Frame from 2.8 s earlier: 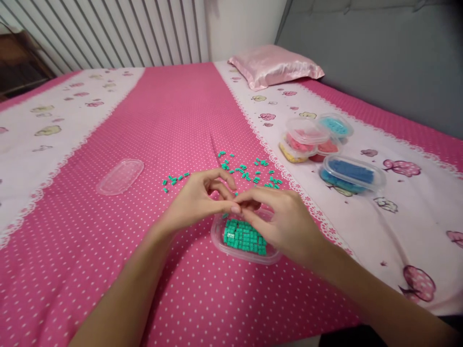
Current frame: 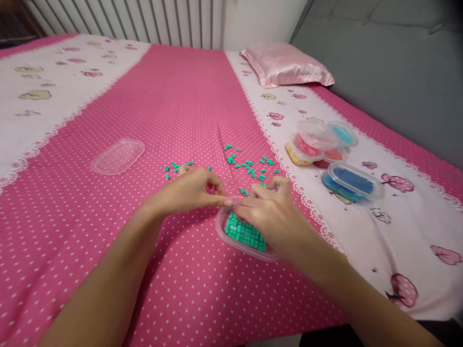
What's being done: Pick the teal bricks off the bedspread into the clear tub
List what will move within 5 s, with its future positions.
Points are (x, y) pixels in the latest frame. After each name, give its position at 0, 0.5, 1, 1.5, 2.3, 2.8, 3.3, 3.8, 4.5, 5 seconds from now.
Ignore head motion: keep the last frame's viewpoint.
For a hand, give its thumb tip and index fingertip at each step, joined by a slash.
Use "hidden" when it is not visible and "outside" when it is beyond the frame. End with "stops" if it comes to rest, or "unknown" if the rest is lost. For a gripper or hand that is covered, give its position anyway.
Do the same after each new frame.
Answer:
teal brick: hidden hidden (226, 176) (251, 205) (245, 204) hidden hidden hidden hidden hidden
left hand: (232, 203)/(221, 204) (212, 184)/(213, 178) (227, 180)/(224, 171) (252, 205)/(244, 189) (241, 204)/(241, 204) (236, 197)/(232, 192) (233, 202)/(226, 200) (232, 200)/(225, 200) (232, 200)/(226, 199) (194, 185)/(196, 181)
right hand: (245, 210)/(241, 218) (275, 203)/(266, 200) (273, 197)/(263, 195) (254, 204)/(250, 204) (249, 207)/(245, 202) (251, 207)/(251, 213) (243, 209)/(246, 214) (245, 207)/(246, 215) (241, 210)/(244, 218) (263, 214)/(260, 214)

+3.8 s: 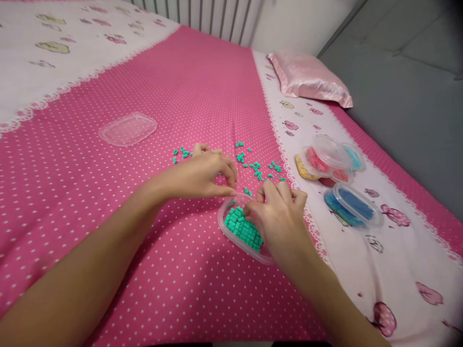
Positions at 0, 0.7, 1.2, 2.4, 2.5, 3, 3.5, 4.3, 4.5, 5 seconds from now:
clear tub of teal bricks: (248, 229) (248, 229) (248, 229) (248, 229) (248, 229) (248, 229) (252, 232) (259, 238) stops
left hand: (238, 197)/(230, 195) (238, 196)/(231, 194) (200, 174)/(203, 170) (265, 215)/(267, 196) (266, 218)/(266, 197) (261, 210)/(250, 188) (241, 198)/(232, 203) (250, 203)/(241, 208) stops
right hand: (247, 206)/(247, 214) (242, 209)/(244, 217) (267, 216)/(263, 216) (266, 212)/(263, 214) (268, 212)/(263, 213) (270, 211)/(267, 211) (249, 226)/(248, 235) (251, 231)/(256, 245) (250, 232)/(255, 247) (250, 234)/(252, 244)

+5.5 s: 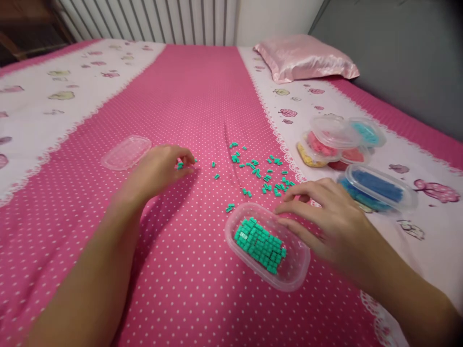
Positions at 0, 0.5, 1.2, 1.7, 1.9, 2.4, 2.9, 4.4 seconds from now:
clear tub of teal bricks: (267, 246) (267, 246) (267, 246) (267, 246) (261, 248) (257, 250) (259, 249) (265, 248)
teal brick: (216, 176) (216, 176) (265, 217) hidden hidden hidden hidden hidden
teal brick: (230, 207) (230, 207) (230, 207) (230, 207) hidden hidden hidden (256, 202)
left hand: (198, 170)/(195, 169) (206, 174)/(204, 171) (271, 226)/(260, 218) (244, 198)/(243, 199) (249, 207)/(247, 206) (249, 210)/(248, 208) (250, 210)/(249, 208) (249, 205)/(256, 203)
right hand: (281, 217)/(278, 217) (276, 213)/(268, 214) (272, 216)/(264, 216) (270, 225)/(266, 245) (273, 226)/(267, 249) (266, 231)/(262, 250) (261, 227)/(260, 243) (275, 210)/(263, 199)

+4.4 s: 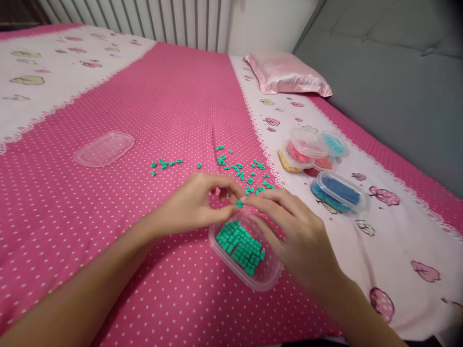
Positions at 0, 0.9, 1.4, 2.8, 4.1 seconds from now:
teal brick: (239, 203) (247, 223) (252, 234) hidden hidden
left hand: (232, 206)/(239, 205) (233, 202)/(239, 203) (234, 227)/(226, 233) (228, 206)/(227, 207) (228, 208)/(224, 210)
right hand: (256, 211)/(245, 201) (247, 228)/(248, 238) (263, 232)/(259, 242) (249, 229)/(246, 237) (250, 223)/(249, 237)

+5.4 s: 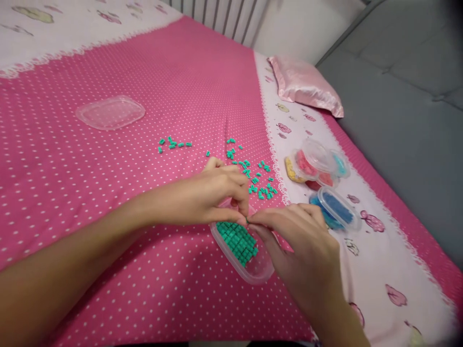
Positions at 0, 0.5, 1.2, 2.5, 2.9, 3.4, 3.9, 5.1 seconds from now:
teal brick: (208, 153) (208, 153) (208, 153) (253, 210) hidden hidden hidden hidden
left hand: (247, 222)/(239, 223) (234, 203)/(228, 202) (234, 203)/(226, 205) (252, 211)/(244, 195) (249, 224)/(244, 204) (235, 163)/(218, 172) (234, 181)/(211, 189) (156, 152)/(163, 150)
right hand: (253, 221)/(249, 226) (244, 225)/(242, 249) (232, 225)/(233, 240) (266, 216)/(256, 215) (253, 220)/(246, 226) (236, 225)/(239, 237) (233, 226)/(232, 240) (256, 227)/(251, 238)

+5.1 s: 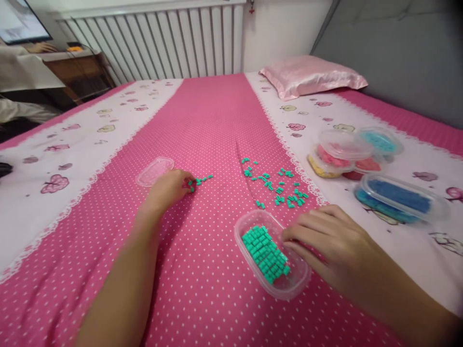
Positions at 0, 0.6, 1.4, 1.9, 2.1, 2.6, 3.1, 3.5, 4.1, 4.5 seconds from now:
teal brick: hidden (233, 193) (274, 232) hidden hidden hidden hidden hidden hidden hidden
left hand: (189, 188)/(194, 184) (234, 196)/(228, 194) (268, 231)/(255, 217) (249, 204)/(242, 202) (247, 202)/(240, 203) (246, 201)/(239, 203) (245, 201)/(239, 203) (245, 201)/(239, 202) (246, 201)/(239, 203) (197, 191)/(200, 185)
right hand: (288, 238)/(287, 250) (287, 223)/(277, 219) (278, 232)/(269, 229) (276, 237)/(260, 230) (275, 239)/(260, 230) (275, 234)/(260, 231) (277, 240)/(261, 232) (276, 238)/(263, 230) (275, 239)/(263, 229) (276, 230)/(272, 226)

